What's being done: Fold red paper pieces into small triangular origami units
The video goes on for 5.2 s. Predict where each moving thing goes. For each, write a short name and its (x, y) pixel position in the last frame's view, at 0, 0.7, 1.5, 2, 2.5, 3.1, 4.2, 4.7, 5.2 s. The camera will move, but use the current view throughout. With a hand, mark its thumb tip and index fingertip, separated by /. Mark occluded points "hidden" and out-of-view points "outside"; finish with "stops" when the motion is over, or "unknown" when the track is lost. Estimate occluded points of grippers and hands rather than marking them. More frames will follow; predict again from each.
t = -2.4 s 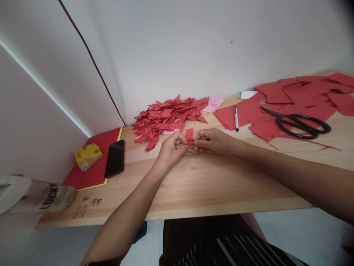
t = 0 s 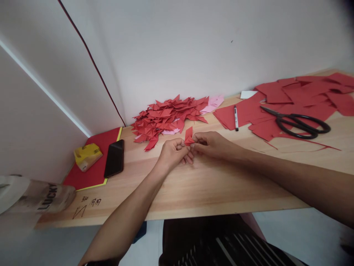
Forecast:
small folded red paper piece: (189, 137) (190, 137) (190, 137) (189, 136) (190, 137) (190, 136) (189, 131) (189, 130) (188, 136)
left hand: (191, 148)/(187, 151) (192, 147)/(186, 150) (189, 145)/(187, 150) (188, 145)/(185, 149) (191, 145)/(188, 149) (190, 144)/(188, 150) (176, 135)/(176, 139) (172, 132)/(171, 135) (185, 139)/(187, 134)
right hand: (194, 147)/(196, 150) (195, 147)/(196, 150) (196, 147)/(195, 150) (194, 146)/(198, 149) (194, 147)/(196, 150) (193, 147)/(197, 150) (194, 132)/(202, 135) (194, 133)/(204, 135) (190, 137)/(201, 143)

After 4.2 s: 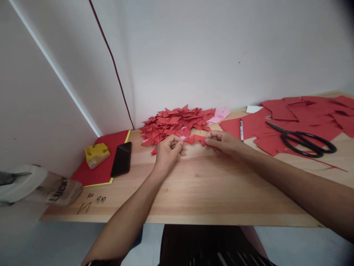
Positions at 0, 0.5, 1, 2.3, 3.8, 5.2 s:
small folded red paper piece: (196, 139) (195, 138) (195, 144) (197, 146) (196, 150) (194, 143)
left hand: (183, 142)/(183, 145) (180, 139)/(179, 142) (192, 147)/(194, 141) (193, 145)/(194, 147) (191, 148)/(194, 150) (196, 144)/(197, 149)
right hand: (201, 141)/(208, 144) (201, 141)/(210, 144) (196, 144)/(206, 151) (197, 146)/(201, 145) (200, 147)/(200, 152) (202, 143)/(201, 148)

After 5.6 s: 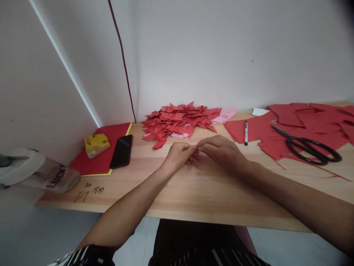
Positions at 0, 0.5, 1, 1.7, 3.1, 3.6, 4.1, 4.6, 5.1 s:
small folded red paper piece: (196, 149) (196, 142) stops
left hand: (199, 146)/(198, 155) (197, 143)/(199, 148) (197, 144)/(196, 149) (197, 145)/(197, 150) (197, 145)/(198, 145) (196, 146)/(196, 147) (201, 144)/(199, 148) (199, 146)/(197, 151) (201, 145)/(199, 149)
right hand: (203, 148)/(200, 152) (201, 146)/(200, 148) (202, 146)/(200, 146) (199, 146)/(201, 147) (200, 143)/(203, 146) (199, 143)/(204, 145) (200, 142)/(205, 143) (200, 144)/(202, 140) (200, 142)/(201, 144)

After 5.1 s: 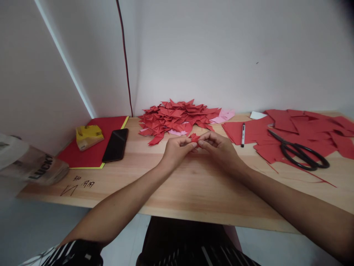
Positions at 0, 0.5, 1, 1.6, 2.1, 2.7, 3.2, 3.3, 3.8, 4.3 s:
left hand: (199, 144)/(197, 147) (197, 143)/(196, 146) (195, 144)/(192, 148) (196, 144)/(192, 148) (196, 145)/(192, 148) (196, 146)/(192, 152) (194, 144)/(195, 148) (195, 144)/(196, 149) (197, 146)/(201, 152) (197, 148)/(196, 154)
right hand: (199, 141)/(199, 143) (198, 142)/(199, 144) (197, 142)/(201, 142) (197, 144)/(202, 149) (196, 144)/(199, 146) (198, 142)/(203, 149) (197, 146)/(197, 145) (198, 144)/(198, 146) (201, 144)/(203, 146) (198, 146)/(202, 146)

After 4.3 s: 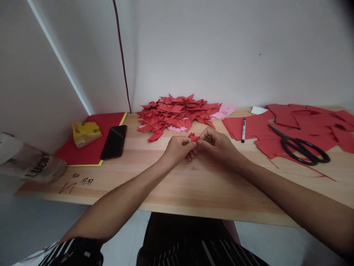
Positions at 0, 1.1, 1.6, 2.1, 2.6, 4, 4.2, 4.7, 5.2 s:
left hand: (197, 144)/(196, 151) (197, 143)/(193, 150) (198, 144)/(193, 150) (196, 143)/(192, 149) (197, 144)/(190, 151) (194, 140)/(190, 144) stops
right hand: (198, 142)/(202, 142) (198, 142)/(202, 149) (198, 145)/(201, 150) (199, 145)/(202, 150) (199, 143)/(202, 147) (198, 142)/(202, 142) (198, 141)/(201, 141) (199, 140)/(200, 139) (201, 137)/(198, 138)

